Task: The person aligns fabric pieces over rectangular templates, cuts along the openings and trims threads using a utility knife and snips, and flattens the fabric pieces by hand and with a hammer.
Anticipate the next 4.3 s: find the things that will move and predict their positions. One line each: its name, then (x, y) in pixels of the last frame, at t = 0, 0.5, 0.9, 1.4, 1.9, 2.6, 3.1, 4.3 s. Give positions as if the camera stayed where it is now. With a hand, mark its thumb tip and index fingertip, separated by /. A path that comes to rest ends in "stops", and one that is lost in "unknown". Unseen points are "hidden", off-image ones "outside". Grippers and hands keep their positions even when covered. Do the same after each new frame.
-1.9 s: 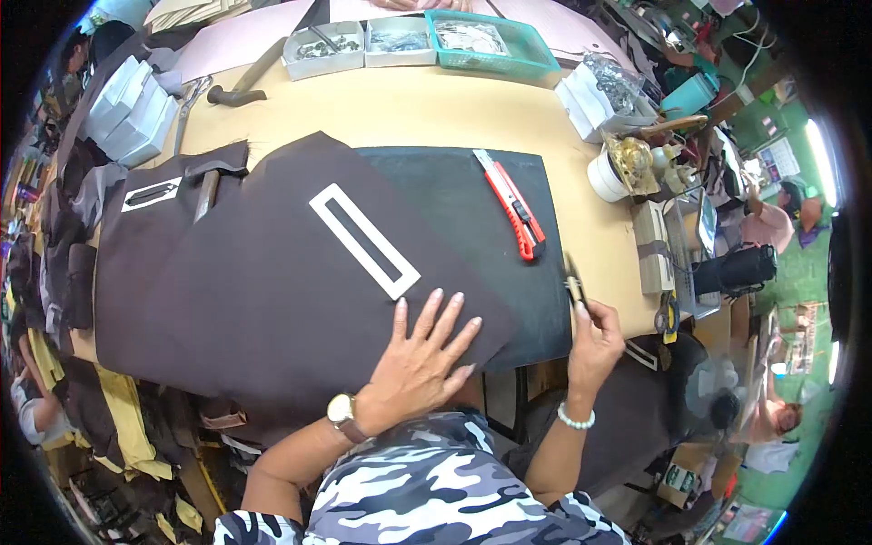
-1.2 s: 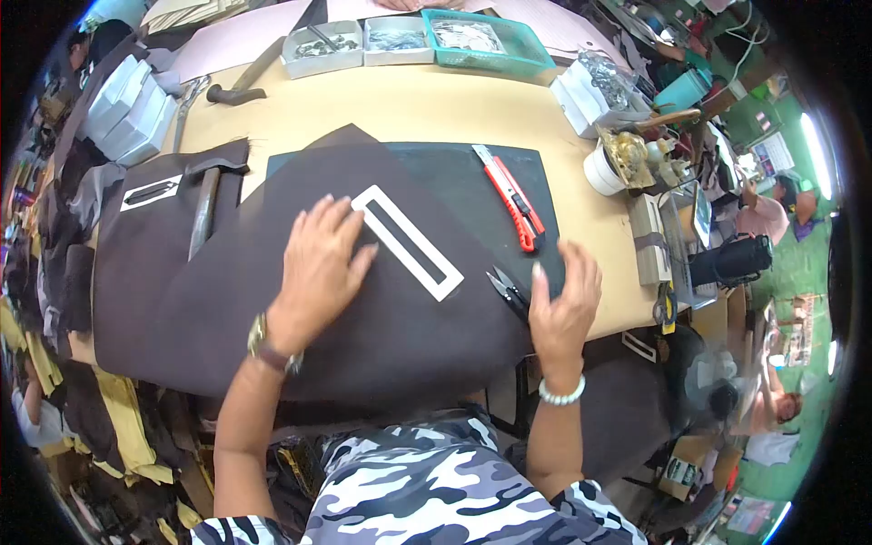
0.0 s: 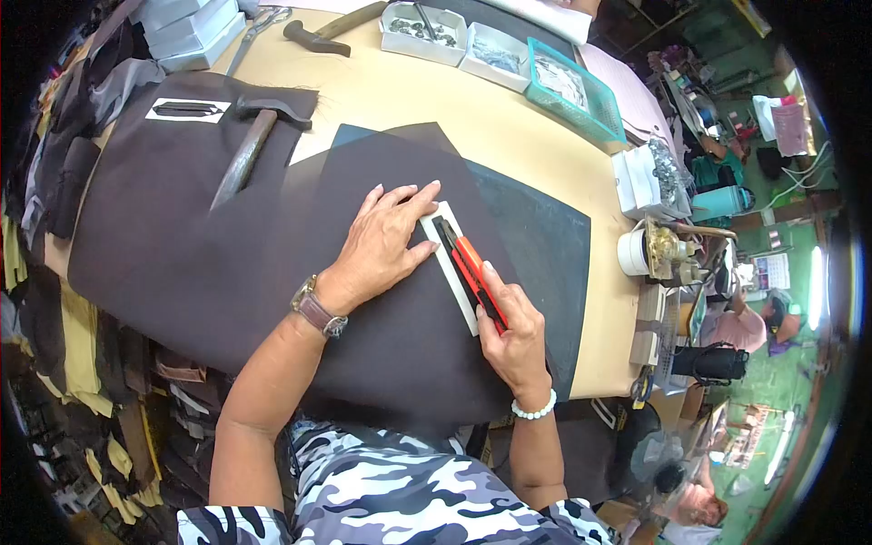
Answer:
dark brown fabric panel with white rectangular frame: (388, 290) (388, 290) (388, 290) (388, 290) (388, 290) (430, 289) (434, 314) (421, 357)
red utility knife: (474, 275) (482, 251) (486, 266) (510, 311) (525, 356) (571, 250) stops
black thread snips: (541, 356) (541, 356) (541, 356) (541, 356) (541, 356) (541, 356) (572, 333) (497, 328)
left hand: (430, 245)/(435, 182) (439, 259)/(434, 183) (440, 262)/(433, 183) (441, 262)/(434, 179) (442, 262)/(438, 182) (342, 152)/(324, 158) (386, 204)/(394, 208) (473, 290)/(475, 284)
right hand: (487, 309)/(487, 260) (489, 269)/(475, 228) (504, 284)/(480, 242) (526, 330)/(504, 284) (539, 385)/(530, 337) (574, 276)/(594, 266) (573, 314)/(569, 304) (507, 313)/(499, 303)

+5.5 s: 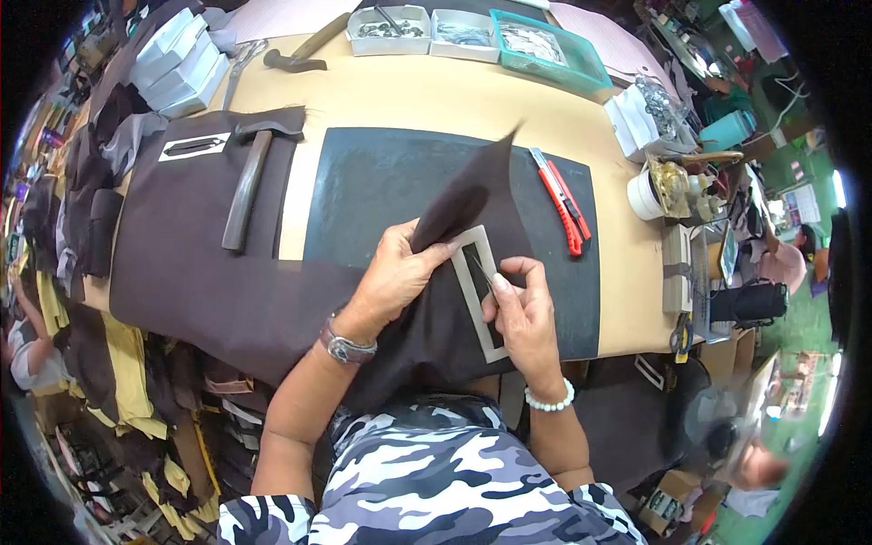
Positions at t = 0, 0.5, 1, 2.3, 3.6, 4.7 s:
dark brown fabric panel with white rectangular frame: (416, 311) (441, 306) (444, 309) (443, 325) (396, 239) (388, 276)
black thread snips: (489, 283) (492, 298) (493, 298) (538, 244) (498, 298) (470, 307)
left hand: (460, 242)/(464, 235) (465, 259)/(470, 251) (466, 264)/(473, 260) (478, 271)/(485, 257) (452, 233)/(456, 222) (444, 276)/(449, 273)
right hand: (497, 275)/(502, 268) (510, 288)/(506, 284) (504, 290)/(505, 286) (515, 234)/(519, 234) (506, 289)/(490, 264) (475, 296)/(475, 290)

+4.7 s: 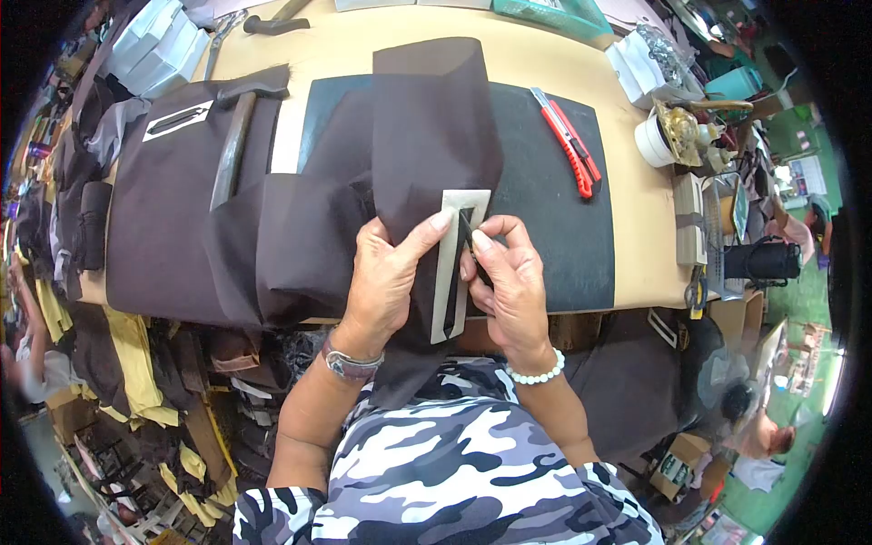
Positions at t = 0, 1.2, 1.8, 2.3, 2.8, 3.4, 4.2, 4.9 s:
dark brown fabric panel with white rectangular frame: (381, 218) (376, 210) (387, 190) (390, 193) (385, 202) (386, 194) (370, 215) (389, 230)
black thread snips: (476, 248) (473, 239) (529, 231) (566, 227) stops
left hand: (444, 212)/(450, 209) (442, 205)/(435, 186) (445, 179)/(450, 173) (453, 185)/(453, 171) (453, 192)/(460, 180) (435, 172)/(441, 165) (451, 227)/(471, 205) (430, 225)/(442, 219)
right hand: (480, 235)/(481, 230) (482, 228)/(487, 222) (547, 228)/(553, 213) (481, 210)/(479, 186) (461, 173)/(460, 168) (497, 234)/(506, 200) (486, 249)/(494, 203) (495, 277)/(507, 238)

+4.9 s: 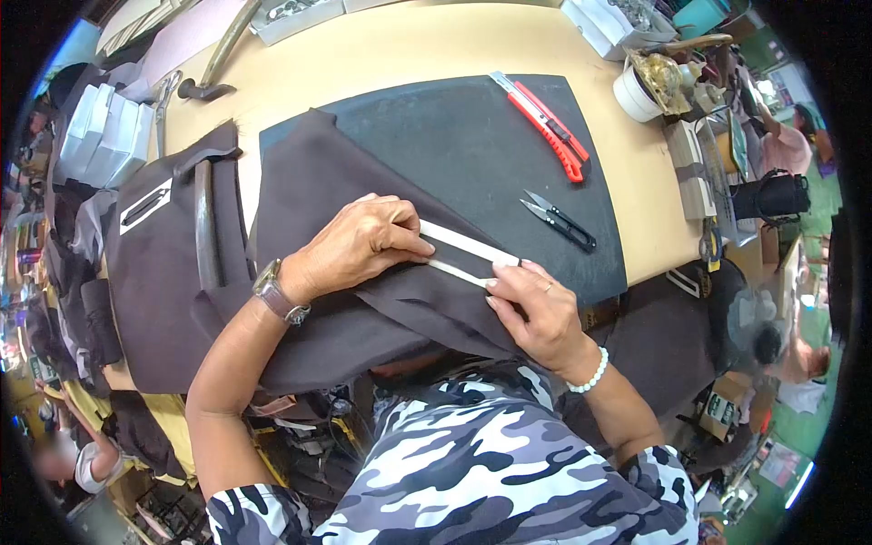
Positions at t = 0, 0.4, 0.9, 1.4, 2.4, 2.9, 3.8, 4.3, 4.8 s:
dark brown fabric panel with white rectangular frame: (375, 279) (373, 280) (353, 278) (346, 281) (342, 272) (363, 241) (320, 108) (191, 40) (357, 223)
left hand: (415, 260)/(427, 251) (416, 261)/(424, 253) (379, 250)/(375, 235) (367, 248)/(355, 211) (438, 356)/(405, 317) (335, 307)/(296, 262) (116, 120)/(116, 104) unknown
right hand: (495, 298)/(497, 261) (480, 262)/(493, 207) (447, 252)/(457, 188) (403, 236)/(403, 173) (320, 115)/(313, 93) (412, 25)/(405, 10) outside unknown

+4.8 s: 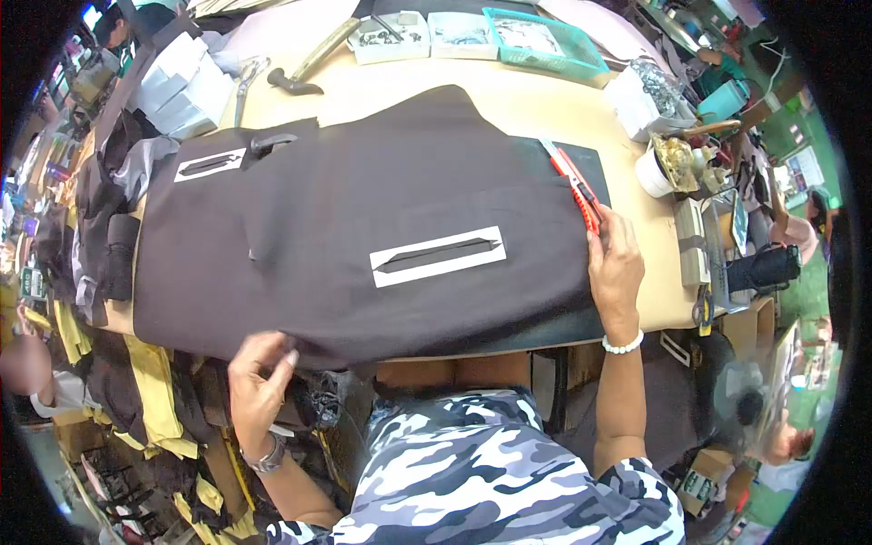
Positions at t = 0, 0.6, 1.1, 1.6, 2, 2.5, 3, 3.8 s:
dark brown fabric panel with white rectangular frame: (416, 232) (434, 234) (444, 229) (450, 233) (442, 235) (429, 241) (428, 244) (425, 250)
left hand: (289, 351)/(281, 323) (459, 257)/(450, 252) (462, 253)/(454, 250) (469, 255)/(455, 253) (447, 270)/(451, 260) (422, 278)/(418, 267) (411, 281)/(411, 272) (388, 288)/(379, 276)
right hand: (599, 224)/(604, 201) (487, 263)/(489, 245) (489, 265)/(490, 242) (489, 264)/(489, 241) (499, 268)/(494, 255) (477, 254)/(487, 203) (471, 258)/(484, 203) (402, 275)/(399, 227)

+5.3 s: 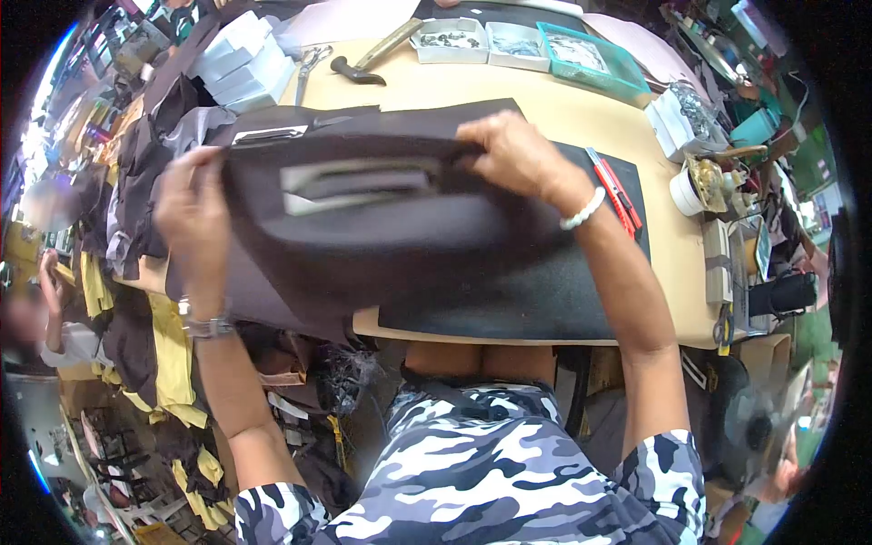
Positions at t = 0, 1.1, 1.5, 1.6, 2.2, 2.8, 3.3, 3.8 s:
dark brown fabric panel with white rectangular frame: (375, 218) (214, 319) (279, 220) (274, 216) (285, 211) (280, 209) (265, 214) (265, 214)
hammer with gray metal handle: (336, 131) (336, 131) hidden hidden hidden hidden hidden (392, 124)
left hand: (213, 164)/(211, 153) (101, 224)/(101, 218) (199, 134)/(175, 133) (217, 126)/(179, 130) (245, 128)/(233, 126) (282, 116)/(253, 109) unknown
right hand: (457, 162)/(458, 145) (286, 231)/(278, 205) (351, 121)/(361, 96) (349, 116)/(364, 92) (358, 112)/(378, 93) (360, 114)/(380, 93) (363, 133)/(360, 94) (408, 80)/(407, 49)

